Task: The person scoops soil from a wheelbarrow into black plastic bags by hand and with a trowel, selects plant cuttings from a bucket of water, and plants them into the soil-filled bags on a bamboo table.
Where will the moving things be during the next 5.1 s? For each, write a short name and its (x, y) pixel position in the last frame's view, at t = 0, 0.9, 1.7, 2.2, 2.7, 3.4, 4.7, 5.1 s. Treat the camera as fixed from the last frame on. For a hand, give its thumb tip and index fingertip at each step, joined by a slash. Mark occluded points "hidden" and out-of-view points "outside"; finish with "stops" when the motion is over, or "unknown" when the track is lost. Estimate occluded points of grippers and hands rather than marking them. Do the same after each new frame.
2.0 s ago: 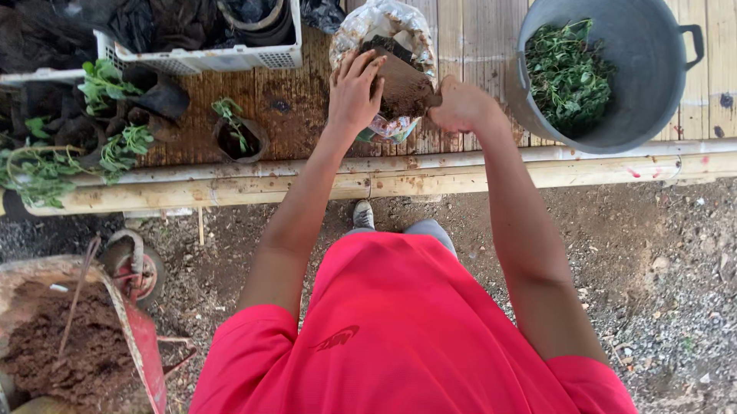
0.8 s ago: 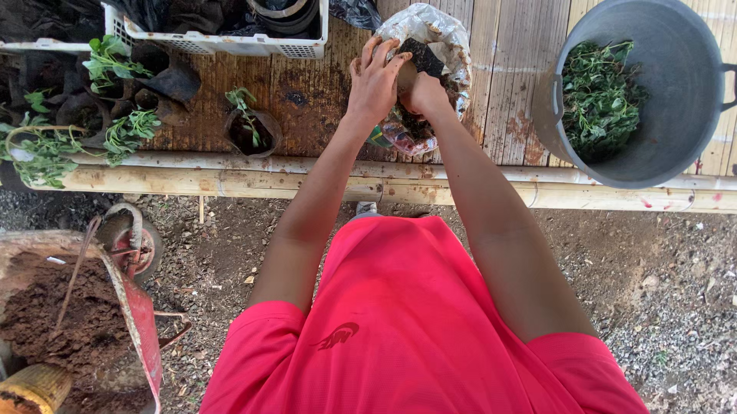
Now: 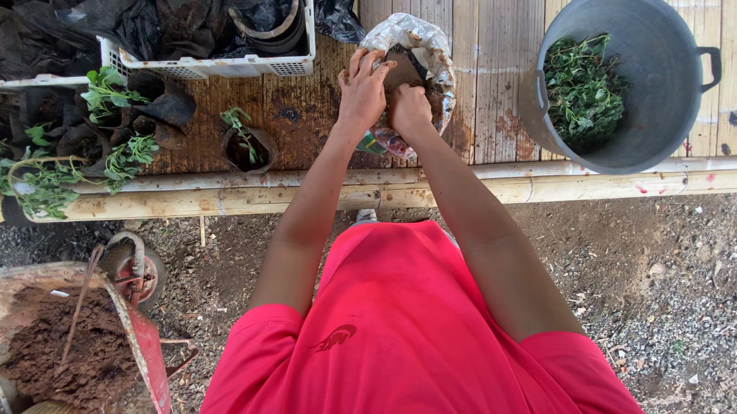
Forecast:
metal trowel: (402, 71) (406, 85) (424, 104) (425, 153) (366, 197) (210, 250) (153, 171) (141, 147)
left hand: (376, 84)/(390, 68) (389, 93)/(388, 68) (406, 129)/(401, 105) (406, 199)/(389, 179) (360, 242)/(340, 228) (231, 287)/(209, 278) (184, 202)/(155, 191) (159, 181)/(133, 161)
right hand: (397, 108)/(402, 99) (406, 124)/(411, 117) (443, 139)/(444, 137) (446, 188)/(454, 173) (397, 227)/(403, 214) (256, 273)/(248, 251) (205, 198)/(195, 174) (182, 185)/(180, 159)

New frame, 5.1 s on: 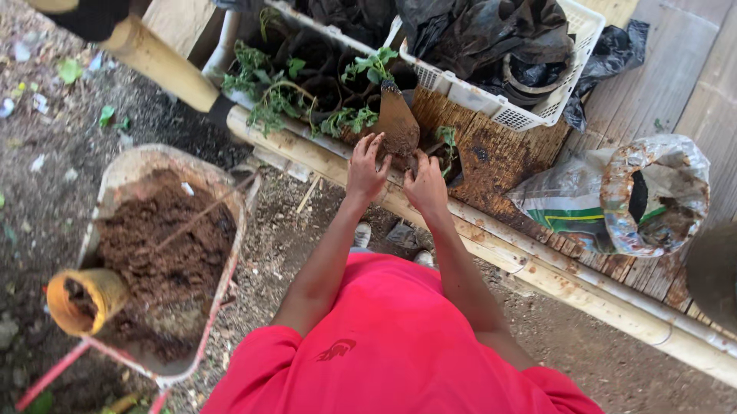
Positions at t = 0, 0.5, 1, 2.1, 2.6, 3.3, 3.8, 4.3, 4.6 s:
metal trowel: (398, 127) (436, 152) (460, 187) (466, 191) (474, 151) (456, 120) (452, 122) (460, 171) (417, 193)
left hand: (389, 158)/(382, 132) (410, 177)/(413, 153) (430, 188)/(438, 169) (420, 192)/(424, 172) (450, 184)/(456, 162) (417, 163)/(423, 141) (422, 165)/(425, 143) (442, 211)/(436, 189) (410, 236)/(401, 217)
right hand: (407, 171)/(418, 150) (433, 198)/(447, 186) (458, 222)/(474, 213) (472, 222)/(473, 217) (462, 200)/(475, 185) (438, 172)/(457, 157) (441, 176)/(459, 158) (462, 222)/(474, 201) (433, 235)/(440, 214)

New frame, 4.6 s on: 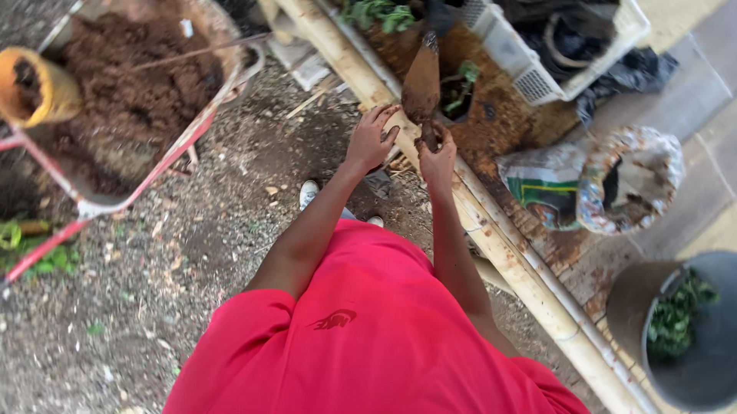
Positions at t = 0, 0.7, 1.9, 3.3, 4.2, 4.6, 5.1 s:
metal trowel: (421, 90) (204, 78) (67, 8) (131, 95) (126, 91) stops
left hand: (397, 129)/(396, 107) (214, 130)/(196, 113) (101, 60)/(69, 48) (118, 105)/(97, 93) (50, 67)/(39, 63) outside (76, 25)/outside
right hand: (418, 140)/(433, 122) (245, 123)/(240, 100) (127, 38)/(111, 14) (142, 107)/(147, 97) (100, 68)/(98, 41) outside (125, 13)/outside

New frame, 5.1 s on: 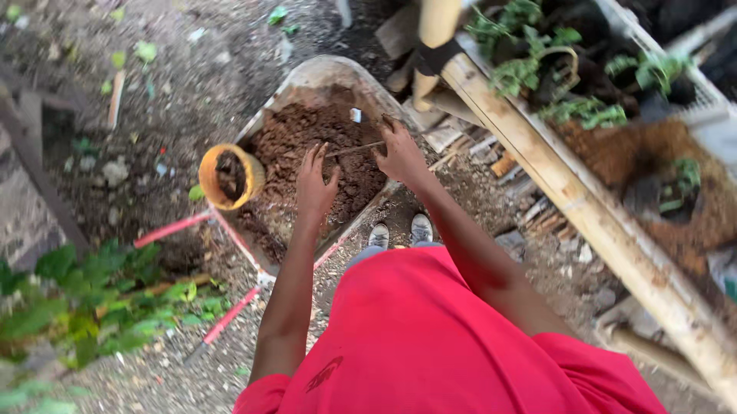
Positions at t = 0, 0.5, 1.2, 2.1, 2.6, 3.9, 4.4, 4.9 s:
wide black polybag with cutting: (668, 198) (668, 198) (668, 198) (668, 198) (664, 201) (664, 195) (675, 166) (684, 158)
left hand: (338, 168)/(324, 144) (416, 153)/(412, 128) (611, 262)/(636, 246) (689, 195)/(714, 179) (664, 189)/(663, 174) (656, 174)/(653, 170) (660, 152)/(651, 150) (684, 144)/(668, 136)
right hand: (375, 154)/(380, 122) (466, 174)/(490, 152) (640, 304)/(678, 302) (727, 232)/outside (669, 216)/(694, 218) (686, 214)/(688, 213) (707, 179)/(709, 177) (704, 168)/(721, 165)

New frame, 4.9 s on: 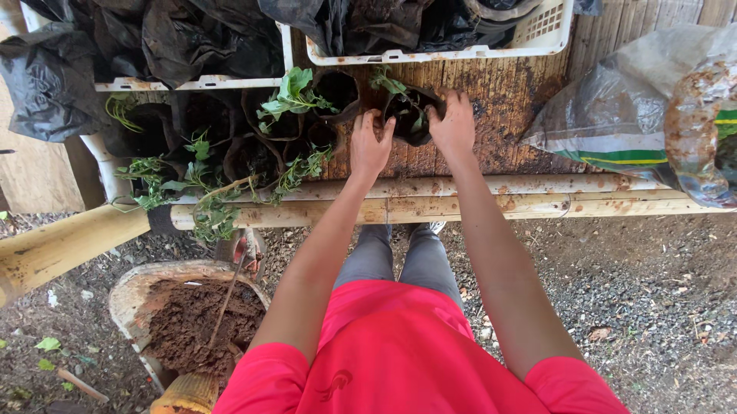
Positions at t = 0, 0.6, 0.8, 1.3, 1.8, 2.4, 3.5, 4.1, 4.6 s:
left hand: (392, 120)/(378, 113) (417, 200)/(405, 173) (420, 226)/(409, 198) (336, 260)/(313, 240) (239, 278)/(217, 263) (323, 216)/(317, 203) (313, 137)/(308, 128) (310, 134)/(309, 133) (311, 141)/(312, 139)
right hand: (432, 110)/(442, 90) (447, 180)/(469, 153) (451, 192)/(481, 168) (373, 235)/(371, 210) (264, 257)/(253, 236) (368, 215)/(369, 193) (341, 142)/(346, 135) (341, 146)/(347, 148) (344, 152)/(349, 151)

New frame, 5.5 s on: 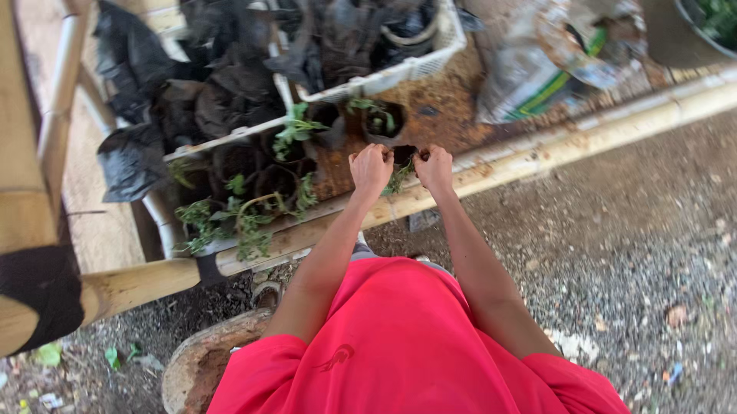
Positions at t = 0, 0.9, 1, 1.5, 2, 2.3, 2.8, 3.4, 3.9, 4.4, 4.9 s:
small black polybag with cutting: (402, 158) (528, 159) (517, 148) (449, 137) (441, 139) stops
small black polybag with cutting: (306, 170) (306, 170) (306, 170) (306, 170) (306, 170) (306, 170) (306, 170) (313, 169) (324, 174) (385, 162) (416, 151)
left hand: (390, 154)/(387, 156) (513, 158)/(507, 158) (503, 147)/(496, 149) (438, 136)/(432, 140) (432, 140)/(427, 150) (404, 139)/(397, 147) (302, 171)/(297, 174) (303, 177)/(303, 177) (310, 175)/(311, 177) (373, 162)/(368, 163) (407, 154)/(402, 157)
right hand: (416, 157)/(421, 160) (539, 163)/(542, 163) (528, 150)/(531, 149) (459, 134)/(461, 135) (454, 135)/(454, 137) (433, 110)/(437, 108) (323, 136)/(319, 133) (320, 168)/(332, 162) (332, 172)/(340, 167) (393, 160)/(400, 160) (425, 150)/(431, 150)

